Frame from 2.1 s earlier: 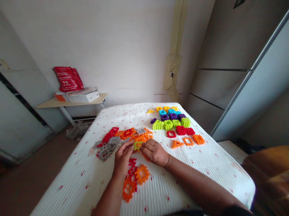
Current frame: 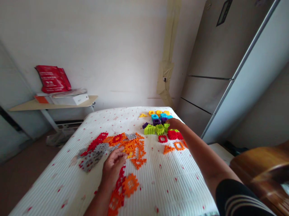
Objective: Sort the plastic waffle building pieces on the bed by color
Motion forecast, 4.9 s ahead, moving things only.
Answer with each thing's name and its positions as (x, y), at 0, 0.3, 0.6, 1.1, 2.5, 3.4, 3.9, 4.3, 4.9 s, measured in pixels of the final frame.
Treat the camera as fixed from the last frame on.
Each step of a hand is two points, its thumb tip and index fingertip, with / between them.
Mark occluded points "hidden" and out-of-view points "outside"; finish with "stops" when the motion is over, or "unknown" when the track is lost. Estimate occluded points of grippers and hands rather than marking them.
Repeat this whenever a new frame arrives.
yellow square waffle piece: (130, 155) (130, 155) (130, 155) (130, 155) (127, 149) (151, 110) (151, 112) (151, 113) hidden
left hand: (126, 156)/(124, 149) (121, 154)/(119, 150) (108, 153)/(109, 151) (130, 158)/(123, 155) (125, 155)/(124, 141) (116, 152)/(109, 144) (113, 152)/(106, 146) (111, 151)/(104, 145) (81, 146)/(83, 144)
right hand: (169, 130)/(165, 124) (169, 128)/(166, 122) (161, 130)/(159, 127) (143, 165)/(147, 168) (133, 155)/(125, 144) (153, 113)/(151, 108) (151, 113)/(150, 110) (153, 112)/(150, 108) (135, 140)/(131, 135)

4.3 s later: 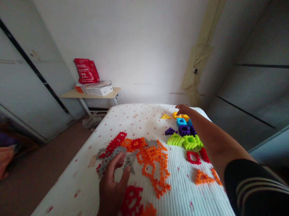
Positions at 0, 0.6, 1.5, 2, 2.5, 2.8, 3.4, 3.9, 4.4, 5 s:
red square frame piece: hidden outside outside outside outside (120, 210) (117, 209) (109, 203) (109, 204) (145, 165)
left hand: (127, 167)/(121, 155) (98, 150)/(101, 146) (106, 149)/(109, 145) (98, 151)/(101, 147) (119, 206)/(118, 213) (122, 207)/(130, 192) (112, 211)/(124, 191) (110, 201)/(114, 186) (111, 202)/(108, 197) (140, 174)/(137, 169)
right hand: (178, 115)/(175, 109) (157, 153)/(152, 146) (150, 184)/(144, 173) (168, 183)/(165, 176) (165, 183)/(164, 181) (165, 184)/(164, 182) (165, 184)/(164, 183) (165, 184)/(164, 183) (165, 184)/(165, 185) (165, 181)/(167, 185)

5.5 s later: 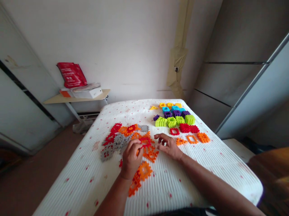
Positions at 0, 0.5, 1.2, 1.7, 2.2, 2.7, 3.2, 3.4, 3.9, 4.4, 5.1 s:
red square frame piece: (145, 143) (151, 148) (174, 131) (174, 131) (173, 131) hidden hidden hidden hidden hidden hidden
red square frame piece: (121, 164) (121, 164) (121, 164) (121, 164) (121, 164) (126, 162) (122, 153) (124, 150) (124, 150) (128, 158) (174, 130)
left hand: (140, 146)/(142, 147) (145, 150)/(148, 153) (142, 147)/(146, 146) (142, 147)/(145, 147) (117, 150)/(118, 149) (121, 163)/(120, 164) (119, 157)/(117, 158) (120, 157)/(118, 156) (122, 159)/(120, 159) (127, 162)/(124, 164) (128, 161)/(126, 162)
right hand: (155, 145)/(155, 138) (153, 154)/(150, 143) (177, 134)/(175, 130) (178, 133)/(175, 130) (177, 132)/(175, 132) (168, 133)/(167, 134) (165, 136)/(165, 137) (160, 140)/(158, 139) (133, 159)/(129, 148) (131, 163)/(126, 152) (178, 133)/(173, 128)

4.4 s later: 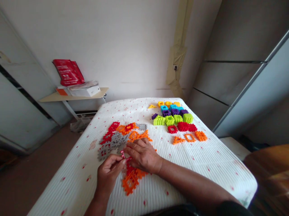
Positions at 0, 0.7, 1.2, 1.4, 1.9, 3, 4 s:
red square frame piece: (125, 157) (172, 128) stops
left hand: (124, 161)/(122, 162) (125, 160)/(123, 160) (124, 160)/(123, 161) (124, 161)/(123, 162) (128, 162)/(127, 159) (125, 162)/(123, 167) (129, 159)/(128, 159)
right hand: (128, 162)/(124, 151) (176, 131)/(171, 126) (175, 131)/(171, 127) (175, 132)/(171, 128) (172, 130)/(171, 128) (156, 139)/(156, 140) (140, 154)/(138, 152)

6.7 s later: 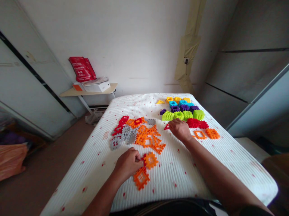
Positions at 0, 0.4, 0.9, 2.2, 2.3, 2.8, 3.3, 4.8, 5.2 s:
red triangle waffle piece: (143, 162) (141, 148) (144, 140) (168, 125) (168, 125) (168, 126) stops
red square piece with round hole: (138, 121) (138, 121) (138, 121) (138, 121) (138, 121) (138, 121) (138, 121) (148, 130) (153, 138)
left hand: (139, 162)/(138, 163) (138, 148)/(137, 150) (141, 140)/(139, 136) (142, 142)/(141, 139) (141, 142)/(141, 140) (142, 142)/(142, 140) (142, 142)/(142, 141) (145, 132)/(142, 127) (151, 137)/(146, 128)
right hand: (170, 124)/(171, 128) (167, 127)/(168, 129) (158, 135)/(156, 136) (173, 124)/(173, 126) (173, 124)/(174, 127) (174, 126)/(173, 126) (174, 126)/(174, 128) (158, 137)/(156, 130) (155, 142)/(151, 133)

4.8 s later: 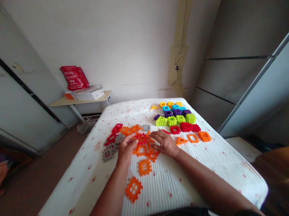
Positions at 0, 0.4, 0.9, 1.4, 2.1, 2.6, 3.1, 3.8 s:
red square piece with round hole: (141, 138) (147, 146) (183, 127) (183, 127) hidden hidden hidden hidden
red square waffle piece: hidden hidden (111, 140) (111, 140) (111, 140) (111, 140) (111, 140) (134, 140)
left hand: (138, 140)/(136, 135) (145, 145)/(140, 136) (144, 146)/(143, 141) (144, 145)/(143, 141) (144, 146)/(144, 142) (107, 139)/(109, 137) (112, 143)/(112, 141) (135, 139)/(133, 137)
right hand: (152, 145)/(149, 137) (149, 150)/(144, 140) (180, 132)/(175, 128) (179, 132)/(175, 128) (180, 131)/(174, 130) (173, 128)/(171, 128) (167, 131)/(167, 132) (155, 141)/(153, 141)

